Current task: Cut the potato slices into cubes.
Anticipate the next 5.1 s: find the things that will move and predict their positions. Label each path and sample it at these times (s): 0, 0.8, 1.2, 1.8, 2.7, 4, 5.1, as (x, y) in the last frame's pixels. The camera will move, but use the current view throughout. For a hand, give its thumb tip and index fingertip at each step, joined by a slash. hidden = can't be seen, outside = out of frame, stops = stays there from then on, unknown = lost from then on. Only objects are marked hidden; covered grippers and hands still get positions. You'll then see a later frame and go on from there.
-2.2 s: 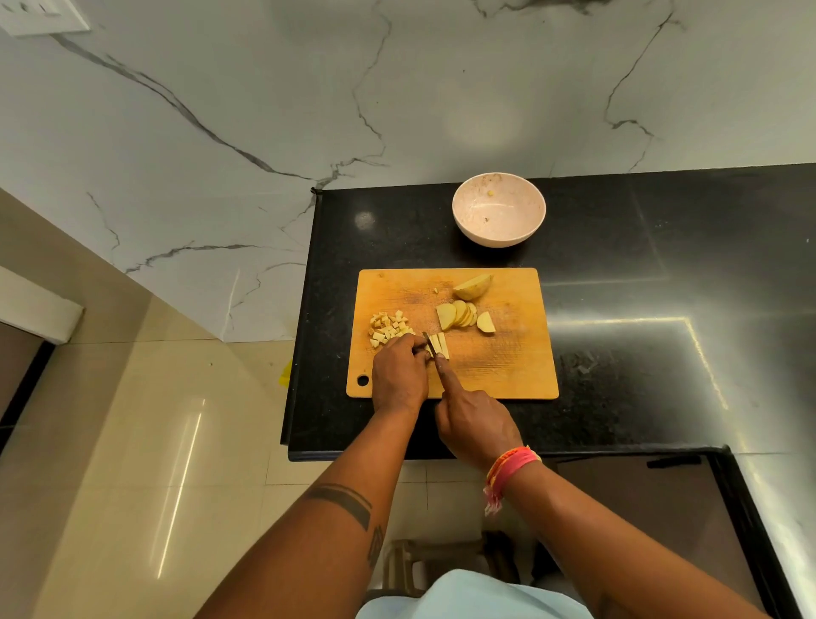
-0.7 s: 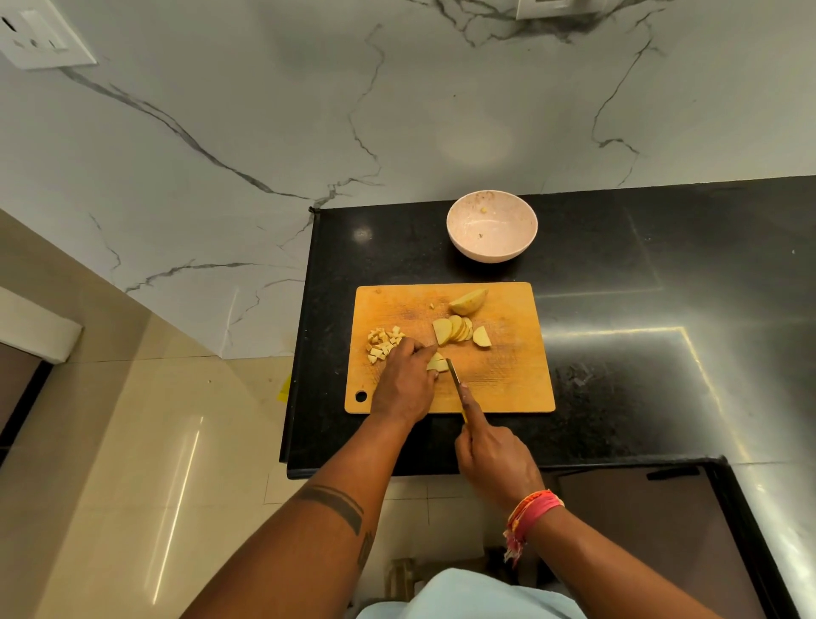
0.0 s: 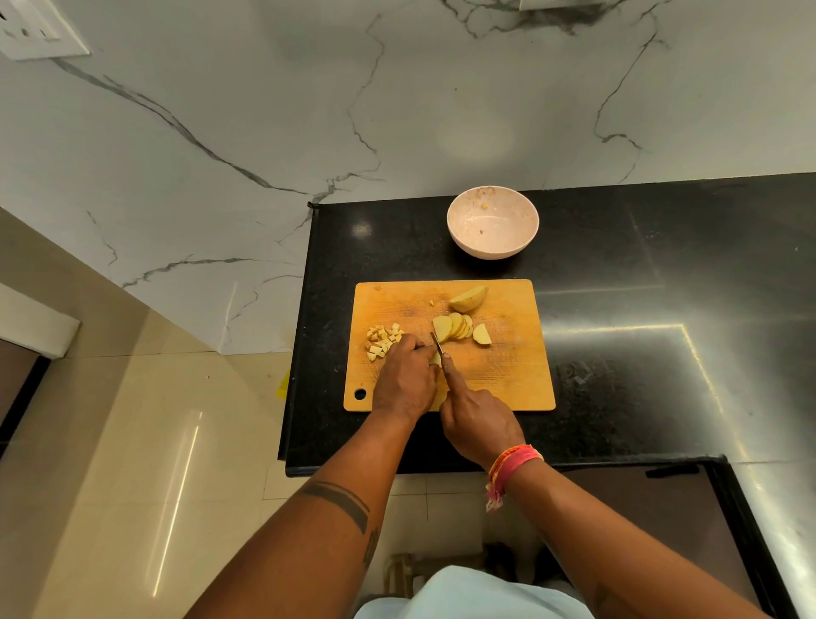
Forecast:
small kitchen knife: (440, 351) (444, 362) (442, 369) (432, 360) (430, 366) (429, 360) (465, 340)
potato slices: (435, 360) (435, 359) (435, 360) (433, 360) (432, 360) (419, 353) hidden
left hand: (434, 359)/(432, 342) (431, 363)/(426, 341) (431, 360)/(426, 340) (425, 363)/(420, 343) (417, 362)/(414, 344) (418, 357)/(412, 339) (443, 343)/(439, 321)
right hand: (451, 398)/(450, 351) (454, 413)/(456, 362) (455, 427)/(456, 373) (444, 408)/(444, 359) (444, 416)/(444, 365) (433, 417)/(438, 364) (470, 394)/(477, 345)

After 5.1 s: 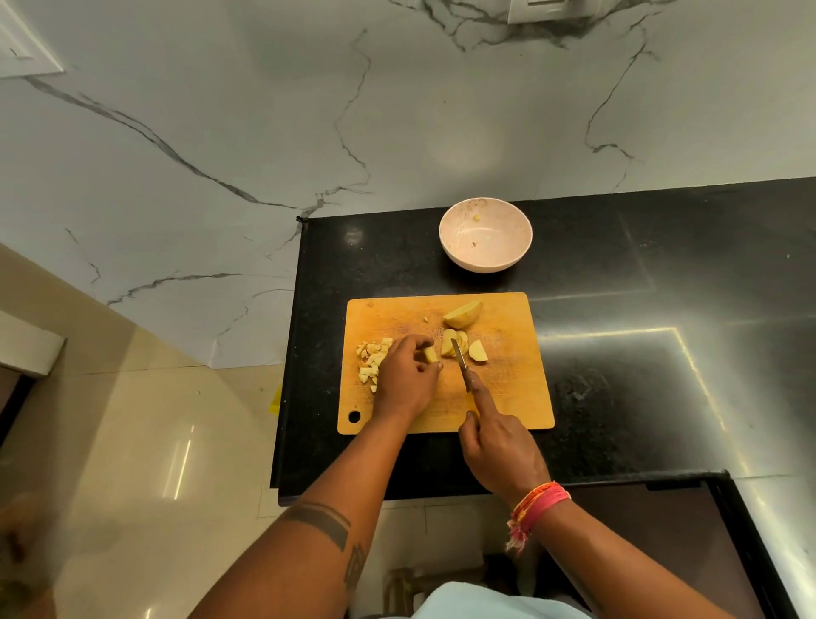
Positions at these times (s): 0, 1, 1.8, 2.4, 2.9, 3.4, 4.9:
small kitchen knife: (462, 360) (435, 377) (437, 386) (441, 405) (462, 391) (449, 386) (446, 378)
potato slices: (431, 354) (431, 379) (431, 380) (433, 379) stops
left hand: (438, 362)/(433, 339) (427, 381)/(426, 362) (422, 383)/(418, 365) (420, 384)/(420, 368) (443, 382)/(421, 361) (431, 376)/(426, 364) (424, 370)/(425, 358)
right hand: (468, 417)/(473, 365) (444, 437)/(447, 382) (449, 445)/(452, 390) (455, 469)/(457, 409) (474, 448)/(478, 393) (459, 443)/(459, 389) (459, 432)/(459, 379)

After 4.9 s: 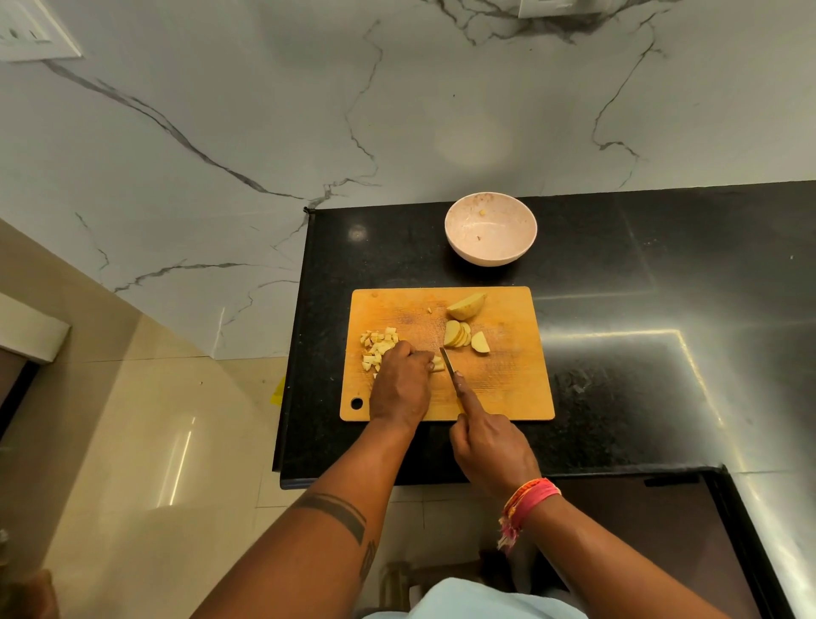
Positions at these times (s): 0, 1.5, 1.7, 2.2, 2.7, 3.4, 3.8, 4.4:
small kitchen knife: (449, 366) (446, 365) (441, 360) (445, 382) (435, 365) (444, 384) (431, 368) (433, 378)
right hand: (459, 419)/(462, 368) (455, 417)/(457, 366) (446, 409)/(450, 361) (456, 442)/(461, 384) (445, 417)/(448, 366) (456, 441)/(460, 383) (441, 420)/(441, 367) (448, 441)/(448, 383)

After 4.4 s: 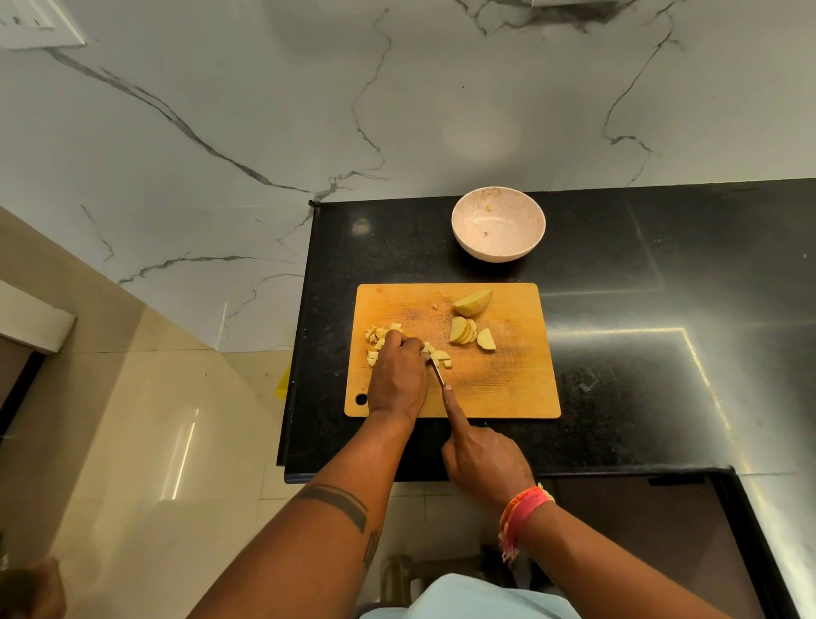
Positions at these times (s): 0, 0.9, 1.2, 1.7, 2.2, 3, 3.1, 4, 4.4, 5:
small kitchen knife: (439, 375) (420, 349) (424, 339) (482, 334) (467, 333) (475, 333) (476, 331) (456, 346) (448, 346) (454, 362)
potato slices: (437, 356) (415, 348) hidden hidden hidden hidden hidden hidden hidden hidden
potato slices: (458, 329) (458, 329) (458, 329) (462, 326) (454, 324) (451, 323) (450, 323) (444, 349) stops
left hand: (424, 350)/(419, 343) (413, 350)/(410, 339) (416, 334)/(412, 327) (466, 324)/(457, 308) (453, 325)/(458, 309) (454, 326)/(457, 312) (451, 327)/(455, 313) (443, 354)/(440, 330) stops
right hand: (453, 438)/(454, 380) (424, 400)/(430, 352) (432, 393)/(439, 343) (483, 391)/(494, 341) (469, 387)/(478, 338) (476, 386)/(487, 339) (475, 386)/(486, 337) (461, 398)/(466, 350) (453, 393)/(458, 346) (459, 424)/(467, 370)

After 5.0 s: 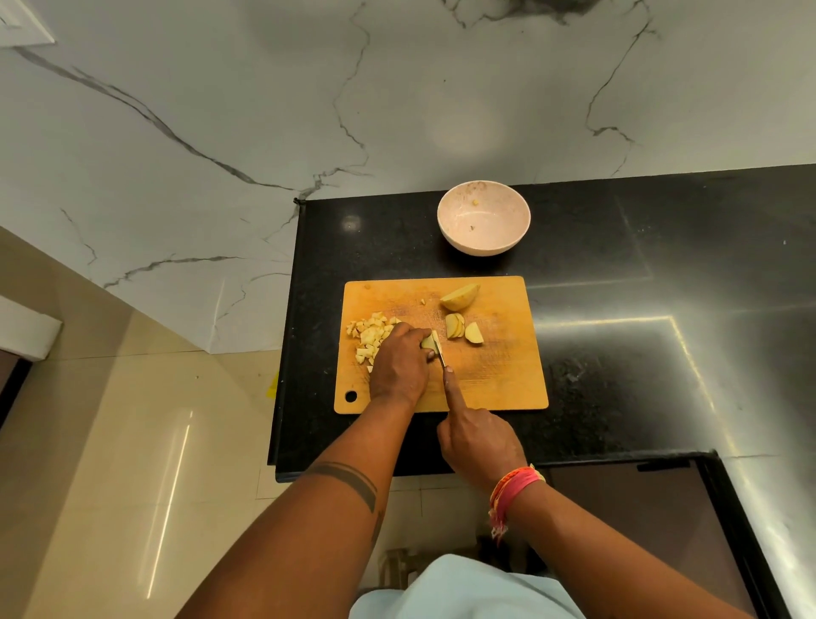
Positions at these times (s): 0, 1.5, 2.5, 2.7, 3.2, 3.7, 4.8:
small kitchen knife: (441, 356) (442, 373) (435, 363) (437, 369) (463, 355) (443, 359) (439, 366)
left hand: (427, 346)/(426, 325) (421, 347)/(421, 330) (418, 344)/(418, 332) (418, 343)/(418, 331) (447, 349)/(428, 326) (427, 353)/(421, 325) (425, 351)/(420, 328)
right hand: (448, 418)/(454, 364) (451, 431)/(457, 375) (445, 414)/(446, 363) (451, 425)/(450, 371) (475, 406)/(474, 356) (453, 413)/(455, 362) (454, 429)/(455, 373)

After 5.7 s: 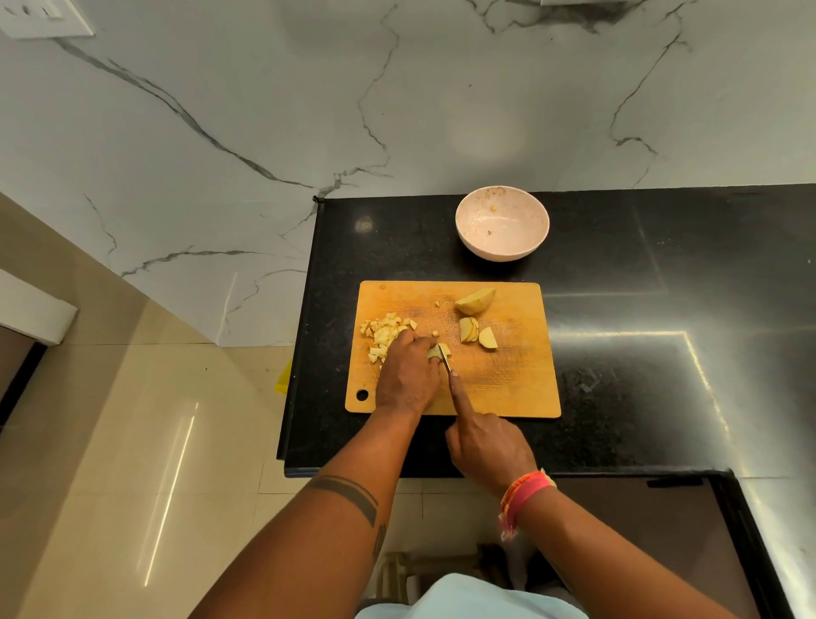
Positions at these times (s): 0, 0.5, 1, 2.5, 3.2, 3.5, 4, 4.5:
small kitchen knife: (446, 364) (441, 353) (446, 371) (444, 355) (436, 351) (455, 339) (496, 339) (470, 357)
potato slices: (439, 352) (437, 351) (437, 350) (427, 348) (419, 343) hidden hidden hidden
potato slices: (465, 329) (465, 329) (465, 329) (465, 329) (465, 329) (465, 329) (468, 327) (455, 352)
left hand: (435, 351)/(430, 331) (429, 354)/(428, 333) (430, 352)/(427, 333) (411, 353)/(414, 344) (425, 357)/(423, 352) (437, 337)/(437, 329) (468, 322)/(464, 306) (448, 352)/(451, 335)
right hand: (457, 423)/(460, 367) (452, 409)/(455, 357) (459, 432)/(461, 375) (445, 415)/(453, 362) (445, 402)/(451, 353) (461, 394)/(470, 344) (497, 395)/(508, 346) (476, 415)/(482, 364)

